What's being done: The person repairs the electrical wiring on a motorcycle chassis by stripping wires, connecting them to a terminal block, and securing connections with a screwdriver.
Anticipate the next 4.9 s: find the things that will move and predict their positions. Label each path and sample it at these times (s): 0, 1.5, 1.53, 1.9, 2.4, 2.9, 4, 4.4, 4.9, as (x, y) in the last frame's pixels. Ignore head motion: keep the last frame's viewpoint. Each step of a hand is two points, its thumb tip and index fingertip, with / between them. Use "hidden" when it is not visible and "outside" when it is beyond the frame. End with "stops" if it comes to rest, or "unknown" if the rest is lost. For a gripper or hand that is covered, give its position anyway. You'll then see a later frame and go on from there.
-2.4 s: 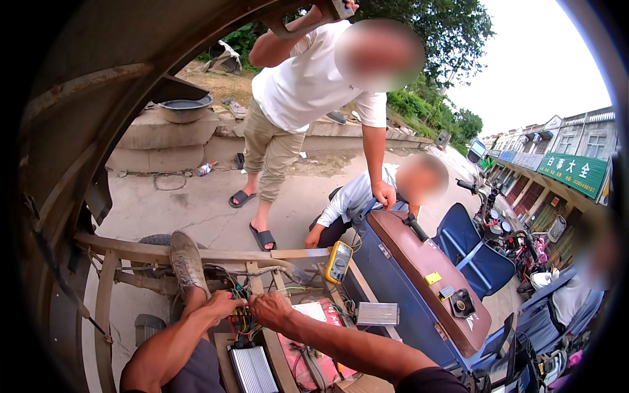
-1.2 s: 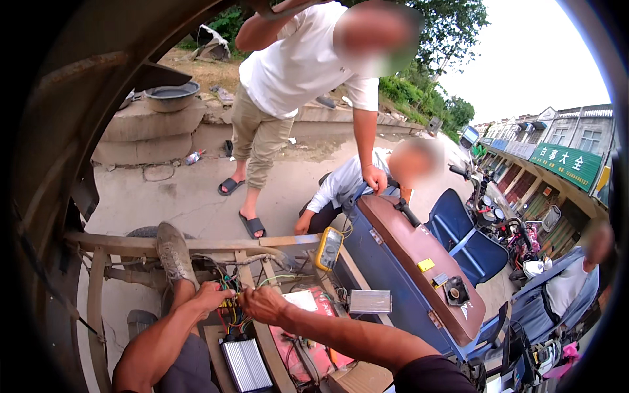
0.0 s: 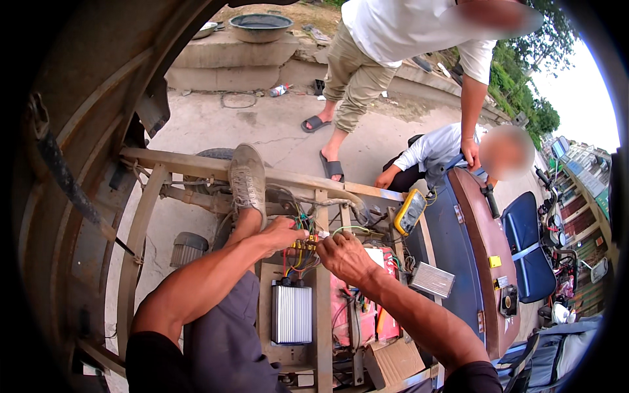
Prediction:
right hand: (324, 254)/(323, 250) (327, 248)/(328, 249) (325, 247)/(326, 247) (326, 250)/(325, 249) (330, 239)/(334, 247) (326, 253)/(327, 249) (328, 251)/(329, 248) (329, 252)/(331, 247) (323, 254)/(325, 253)

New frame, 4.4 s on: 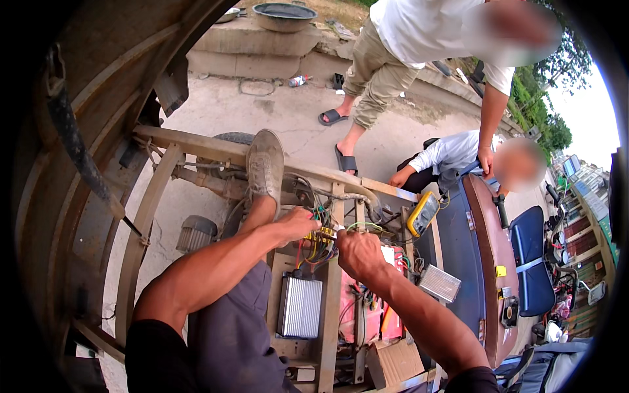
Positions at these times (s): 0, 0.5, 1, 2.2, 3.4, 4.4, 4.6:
L-shaped metal socket wrench: (331, 236) (328, 236) (326, 235) (327, 283) (329, 239) stops
right hand: (342, 247)/(345, 242) (336, 248)/(338, 248) (334, 243)/(337, 237) (329, 286)/(331, 282) (340, 252)/(336, 242) (342, 245)/(342, 246) (343, 247)/(340, 244)

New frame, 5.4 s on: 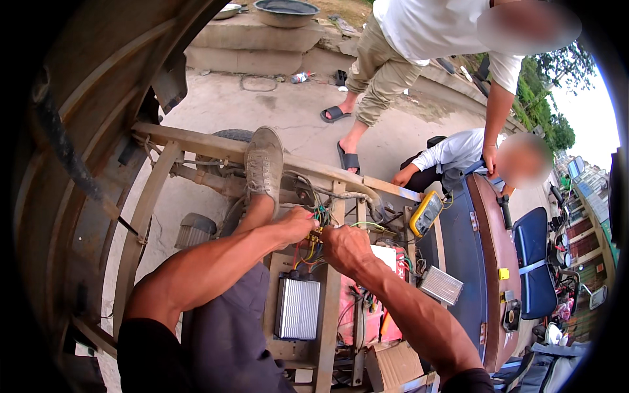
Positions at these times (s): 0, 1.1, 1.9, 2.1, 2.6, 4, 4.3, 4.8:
L-shaped metal socket wrench: (321, 232) (326, 233) (330, 234) (326, 236) (334, 239) (343, 237) (336, 238) (332, 238)
right hand: (328, 243)/(331, 242) (336, 245)/(338, 246) (340, 249)/(341, 244) (337, 249)/(339, 245) (341, 244)/(343, 247) (358, 247)/(356, 245) (348, 249)/(347, 246) (344, 249)/(345, 246)

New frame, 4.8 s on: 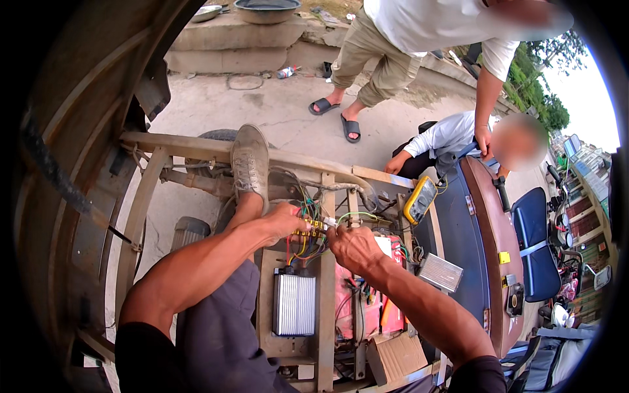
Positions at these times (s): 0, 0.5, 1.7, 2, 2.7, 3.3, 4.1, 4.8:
L-shaped metal socket wrench: (325, 232) (327, 233) (326, 236) (344, 241) (340, 239) (326, 233) stops
right hand: (338, 242)/(339, 238) (341, 242)/(341, 238) (345, 247)/(345, 248) (357, 245)/(351, 232) (347, 241)/(350, 226) (332, 236)/(332, 231) stops

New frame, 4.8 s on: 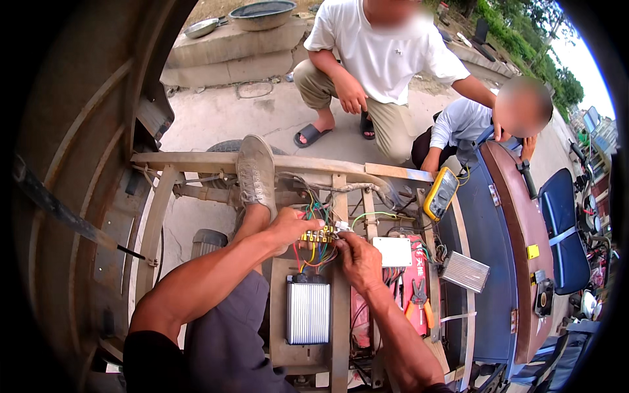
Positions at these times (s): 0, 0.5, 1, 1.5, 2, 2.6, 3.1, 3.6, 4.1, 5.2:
L-shaped metal socket wrench: (338, 238) (339, 235) (330, 234) (332, 234) (331, 238) (329, 234) (327, 234) (322, 235) stops
right hand: (344, 241)/(344, 234) (345, 239)/(345, 232) (334, 241)/(335, 233) (340, 241)/(337, 232) (336, 244)/(334, 233) (333, 241)/(332, 232) (331, 239)/(327, 230) (327, 240)/(326, 232) (330, 240)/(328, 232) (329, 241)/(321, 227)

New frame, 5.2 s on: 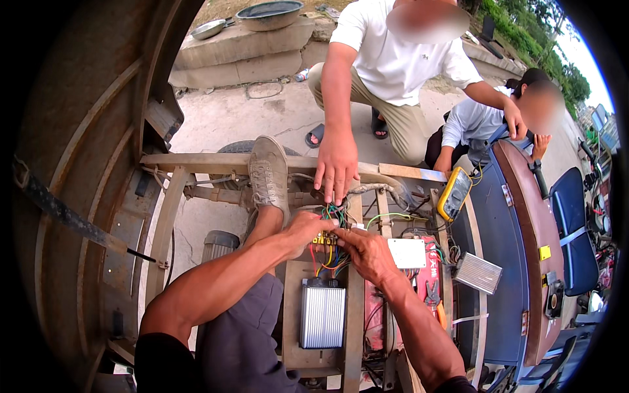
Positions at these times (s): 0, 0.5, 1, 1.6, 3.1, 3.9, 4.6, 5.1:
L-shaped metal socket wrench: (336, 236) (331, 240) (375, 288) (431, 314) (369, 389) (478, 358) (547, 311) (548, 322)
left hand: (335, 220)/(338, 230) (334, 224)/(335, 229) (325, 212)/(321, 223) (263, 211)/(261, 217) (161, 274)/(163, 285) (210, 251)/(209, 261) (197, 259)/(198, 266) (143, 271)/(147, 274)
right hand: (344, 243)/(336, 229) (336, 246)/(337, 235) (375, 297)/(369, 288) (430, 325)/(417, 307) outside (469, 375)/(471, 362) (543, 316)/(544, 316) (542, 327)/(548, 323)

